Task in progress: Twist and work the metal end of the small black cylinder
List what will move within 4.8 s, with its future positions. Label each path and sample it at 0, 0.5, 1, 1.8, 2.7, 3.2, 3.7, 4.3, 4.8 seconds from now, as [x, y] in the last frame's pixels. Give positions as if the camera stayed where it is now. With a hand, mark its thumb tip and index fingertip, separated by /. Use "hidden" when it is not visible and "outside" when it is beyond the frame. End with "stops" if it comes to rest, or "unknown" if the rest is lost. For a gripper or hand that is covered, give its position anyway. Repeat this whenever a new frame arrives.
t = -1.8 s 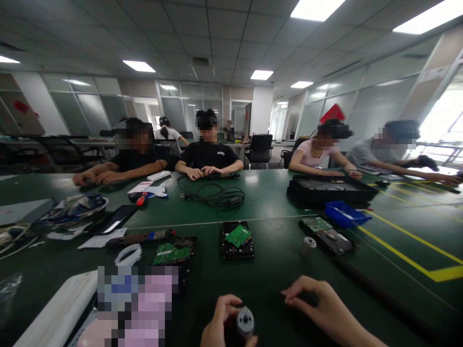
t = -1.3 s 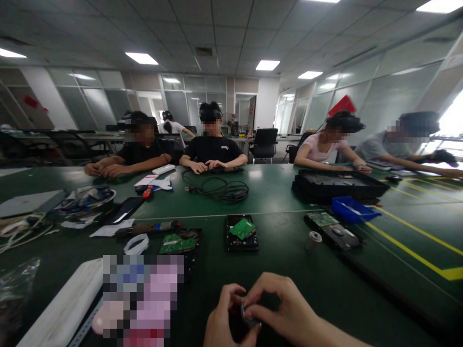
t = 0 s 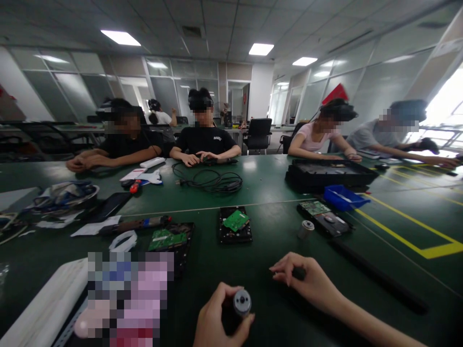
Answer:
right hand: [274, 275]/[286, 287] [238, 304]/[257, 315] [243, 306]/[261, 311] [281, 285]/[294, 289] [240, 313]/[260, 296] [276, 265]/[296, 274] [275, 274]/[299, 287] [238, 310]/[266, 310] [242, 293]/[273, 304]

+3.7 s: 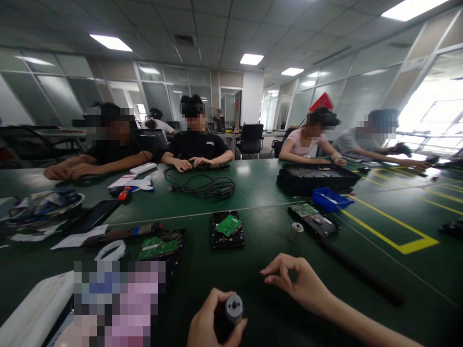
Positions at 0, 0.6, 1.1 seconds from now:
right hand: [265, 277]/[288, 288] [229, 315]/[256, 312] [233, 297]/[263, 306]

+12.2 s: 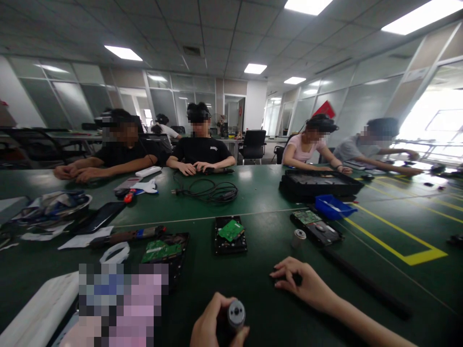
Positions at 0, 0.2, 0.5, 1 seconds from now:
right hand: [278, 284]/[295, 290] [266, 286]/[290, 299] [239, 311]/[261, 329] [242, 322]/[267, 330]

